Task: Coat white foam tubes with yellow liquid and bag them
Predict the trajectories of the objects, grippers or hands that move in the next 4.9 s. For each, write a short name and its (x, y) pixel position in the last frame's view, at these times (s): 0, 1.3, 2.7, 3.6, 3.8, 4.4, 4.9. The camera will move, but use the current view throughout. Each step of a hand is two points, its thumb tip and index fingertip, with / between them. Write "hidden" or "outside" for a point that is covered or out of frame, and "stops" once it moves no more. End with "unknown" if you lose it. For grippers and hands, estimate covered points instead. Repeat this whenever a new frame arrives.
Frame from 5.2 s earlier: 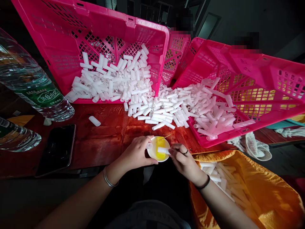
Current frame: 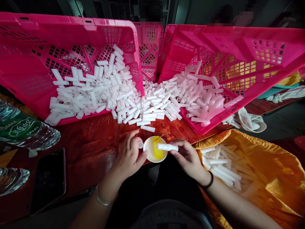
white tube: (148, 128) (148, 128) (163, 145) (165, 149) (166, 145) (165, 149) (164, 150)
short white tube cap: hidden hidden (109, 120) (100, 150) (121, 151) (148, 151) (147, 152)
left hand: (148, 151)/(144, 144) (129, 125)/(132, 120) (111, 123)/(109, 116) (102, 152)/(100, 152) (125, 152)/(126, 148) (156, 162)/(150, 150) (157, 162)/(150, 153)
right hand: (172, 151)/(172, 147) (165, 128)/(160, 130) (168, 148)/(164, 142) (169, 151)/(165, 145) (171, 147)/(166, 141) (168, 152)/(164, 147) (171, 155)/(165, 152)

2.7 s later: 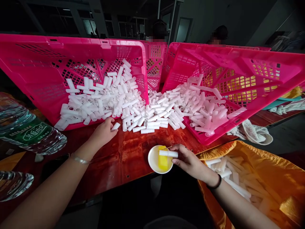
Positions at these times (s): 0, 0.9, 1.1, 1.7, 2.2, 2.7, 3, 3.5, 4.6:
small white bowl: (160, 160) (160, 160) (160, 160) (162, 157) (162, 157) (162, 157) (162, 157) (163, 154) (159, 158)
yellow sponge with stick: (163, 159) (163, 159) (163, 159) (165, 154) (165, 154) (164, 154) (165, 153) (165, 151) (161, 158)
white tube: (168, 154) (170, 158) (171, 155) (170, 158) (169, 159) (168, 160) (169, 161) (173, 159) hidden
short white tube cap: (115, 127) (105, 157) (126, 158) (153, 160) (152, 160) (152, 161) (151, 160) (154, 159) hidden
left hand: (117, 130)/(115, 122) (107, 158)/(105, 159) (130, 159)/(131, 156) (160, 172)/(155, 159) (161, 172)/(155, 162) (161, 171)/(155, 162) (162, 171)/(155, 161) (153, 162)/(156, 156) (161, 172)/(152, 141)
right hand: (173, 158)/(169, 151) (175, 161)/(170, 154) (176, 157)/(171, 150) (173, 161)/(169, 157) (176, 165)/(170, 162) (176, 168)/(172, 162) (177, 167)/(173, 163) (179, 160)/(176, 157) (162, 147)/(162, 148)

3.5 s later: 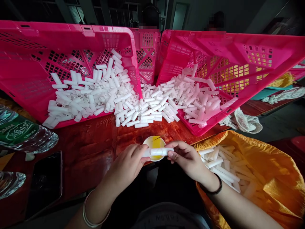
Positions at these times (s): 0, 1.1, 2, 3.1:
yellow sponge with stick: (156, 144) (154, 150) stops
left hand: (145, 156)/(148, 150) (154, 164)/(144, 135) (154, 165)/(142, 136) (155, 165)/(142, 136)
right hand: (169, 152)/(167, 149) (154, 140)/(155, 142) (155, 140)/(156, 143) (166, 139)/(163, 144)

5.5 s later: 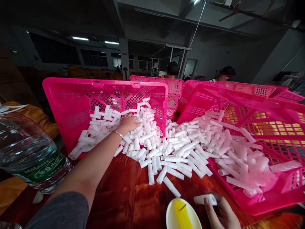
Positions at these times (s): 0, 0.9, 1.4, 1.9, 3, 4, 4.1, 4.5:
small white bowl: (183, 216) (183, 216) (183, 216) (183, 216) (181, 223) (183, 225) stops
yellow sponge with stick: (182, 216) (182, 216) (182, 216) (182, 216) (184, 224) (185, 227) stops
white tube: (205, 200) (208, 202) (207, 211) (207, 206) (192, 219) (194, 224) stops
short white tube cap: hidden (135, 204) (135, 204) hidden (169, 223) stops
left hand: (139, 124)/(137, 120) (128, 166)/(127, 150) outside/(135, 195) (146, 206)/(145, 200) outside/(173, 225) outside/(176, 213) outside/(176, 215) outside/(176, 216)
right hand: (204, 202)/(203, 198) (208, 202)/(208, 199) (215, 211)/(214, 209) (212, 208)/(215, 208) (202, 228)/(193, 220) outside/(194, 219) (201, 228)/(193, 218) outside/(195, 224)

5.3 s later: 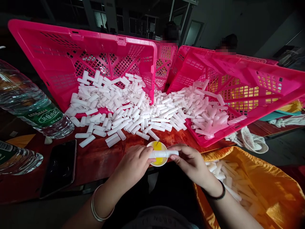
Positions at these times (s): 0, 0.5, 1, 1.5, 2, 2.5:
white tube: (166, 154) (184, 184) hidden hidden hidden hidden
short white tube cap: (151, 155) (176, 185) hidden hidden hidden hidden
white tube: (153, 135) (153, 135) (153, 135) (157, 142) (162, 149) (162, 150)
short white tube cap: hidden hidden hidden (111, 151) (145, 150) (147, 150)
left hand: (152, 158)/(154, 152) (182, 189)/(177, 199) (138, 152)/(138, 145) (114, 152)/(115, 148) (154, 167)/(148, 148) (155, 170)/(151, 147)
right hand: (171, 157)/(167, 152) (186, 174)/(187, 188) (217, 165)/(212, 165) (164, 134)/(166, 134) (167, 152)/(161, 148) (166, 152)/(162, 148)

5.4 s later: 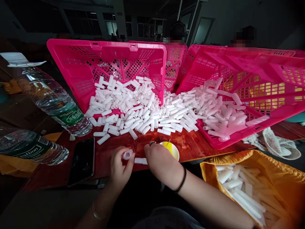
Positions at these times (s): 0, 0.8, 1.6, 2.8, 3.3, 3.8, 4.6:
white tube: hidden (180, 151) (174, 152) (177, 148) (183, 162) hidden hidden
short white tube cap: (127, 155) (128, 157) (158, 150) (158, 147) (177, 165) hidden hidden
white tube: hidden hidden hidden (166, 130) (166, 130) (166, 130) (174, 152)
short white tube cap: (133, 134) (133, 134) (133, 134) (133, 134) (133, 134) (133, 134) (148, 145)
left hand: (132, 155)/(130, 150) (121, 161)/(129, 155) (166, 168)/(162, 144) (158, 150)/(159, 145) (183, 164)/(180, 172) (131, 138)/(135, 133) (148, 149)/(149, 144)

